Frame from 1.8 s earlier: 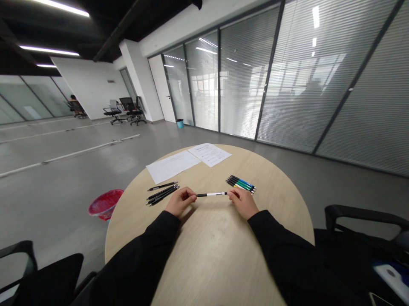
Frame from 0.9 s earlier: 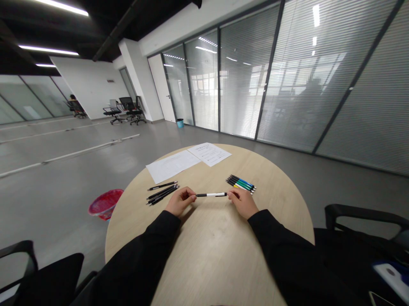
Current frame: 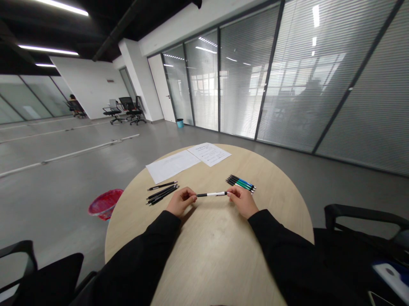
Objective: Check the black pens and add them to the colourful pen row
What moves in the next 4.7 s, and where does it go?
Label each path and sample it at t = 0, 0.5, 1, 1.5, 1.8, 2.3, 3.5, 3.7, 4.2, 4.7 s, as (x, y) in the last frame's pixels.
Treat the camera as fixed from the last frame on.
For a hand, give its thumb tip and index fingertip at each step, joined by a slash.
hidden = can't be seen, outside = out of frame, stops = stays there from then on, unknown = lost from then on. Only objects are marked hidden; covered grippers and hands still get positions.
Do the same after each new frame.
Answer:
right hand: (228, 193)/(227, 194) (228, 194)/(227, 194) (228, 193)/(228, 195) (228, 192)/(228, 196) (228, 192)/(228, 196) (229, 192)/(229, 197) (229, 191)/(230, 199) (230, 191)/(230, 199) (229, 191)/(230, 199) (228, 192)/(229, 202)

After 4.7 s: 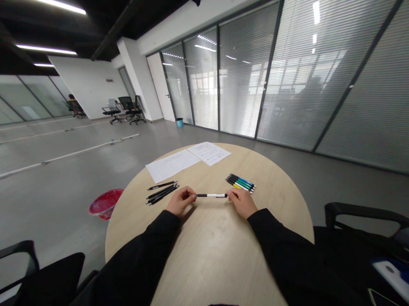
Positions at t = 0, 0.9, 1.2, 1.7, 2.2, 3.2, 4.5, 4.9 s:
left hand: (198, 197)/(195, 197) (197, 190)/(199, 189) (198, 191)/(200, 190) (198, 190)/(197, 192) (197, 191)/(194, 201) (201, 196)/(199, 195) stops
right hand: (228, 192)/(229, 202) (214, 211)/(217, 219) (214, 211)/(218, 219) (215, 211)/(218, 217) (219, 202)/(219, 206) (222, 197)/(221, 201) stops

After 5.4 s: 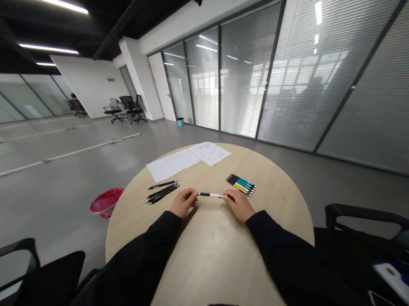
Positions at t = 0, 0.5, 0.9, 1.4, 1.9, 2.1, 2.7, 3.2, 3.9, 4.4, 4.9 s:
small metal pen tip cone: hidden hidden hidden hidden (194, 192) (193, 191) hidden hidden hidden hidden (198, 203)
left hand: (199, 193)/(198, 198) (198, 193)/(196, 193) (197, 192)/(194, 194) (198, 192)/(196, 196) (196, 191)/(196, 191) (195, 191)/(196, 192) (196, 197)/(200, 196) (199, 204)/(200, 205) (199, 204)/(200, 202) (200, 196)/(200, 193) (197, 195)/(196, 195)

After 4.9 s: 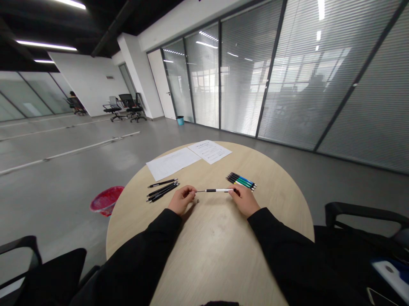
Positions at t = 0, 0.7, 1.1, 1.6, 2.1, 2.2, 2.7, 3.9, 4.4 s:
thin ink refill: (201, 191) (201, 190) (203, 190) (204, 193) (210, 196) (209, 196) (213, 195) (213, 199) (214, 199)
right hand: (230, 191)/(227, 192) (229, 194)/(230, 198) (227, 196)/(231, 199) (225, 196)/(223, 193) (221, 199)/(220, 201) (222, 199)/(221, 201) (225, 197)/(225, 200) (224, 203)/(226, 207) (223, 203)/(226, 206)

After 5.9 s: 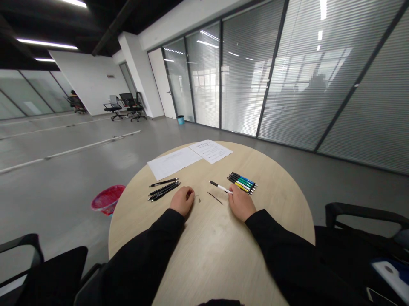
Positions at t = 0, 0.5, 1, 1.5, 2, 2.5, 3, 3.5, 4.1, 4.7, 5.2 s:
white pen with black grip: (222, 188) (224, 185) (225, 184) (232, 179) (228, 182) (228, 184) (222, 188) (221, 190) stops
thin ink refill: (215, 197) (215, 197) (218, 201) (215, 185) (203, 179) (206, 182) (204, 188) (204, 189) hidden hidden hidden
left hand: (193, 194)/(193, 196) (206, 193)/(206, 193) (212, 196)/(211, 201) (206, 192)/(209, 193) (195, 186)/(198, 187) (194, 190)/(199, 187) (203, 190)/(205, 186) (202, 190)/(203, 192) (203, 192)/(205, 195) (193, 195)/(194, 196) (196, 192)/(195, 196)
right hand: (230, 193)/(230, 193) (232, 190)/(232, 191) (234, 189)/(233, 190) (239, 186)/(237, 185) (236, 187)/(234, 187) (237, 188)/(234, 186) (232, 191)/(229, 191) (231, 193)/(228, 193) (227, 196)/(224, 197) stops

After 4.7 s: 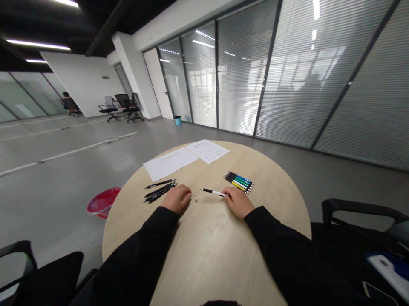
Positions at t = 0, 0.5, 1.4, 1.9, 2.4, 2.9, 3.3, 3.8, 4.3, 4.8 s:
small metal pen tip cone: (196, 201) (196, 201) (196, 201) (197, 197) (199, 193) stops
left hand: (190, 195)/(191, 196) (193, 193)/(192, 196) (195, 192)/(196, 195) (197, 193)/(198, 197) (199, 195)/(200, 194) (198, 194)/(199, 195) (200, 195)/(200, 196) (198, 196)/(197, 196) (200, 195)/(193, 202) (198, 193)/(194, 202)

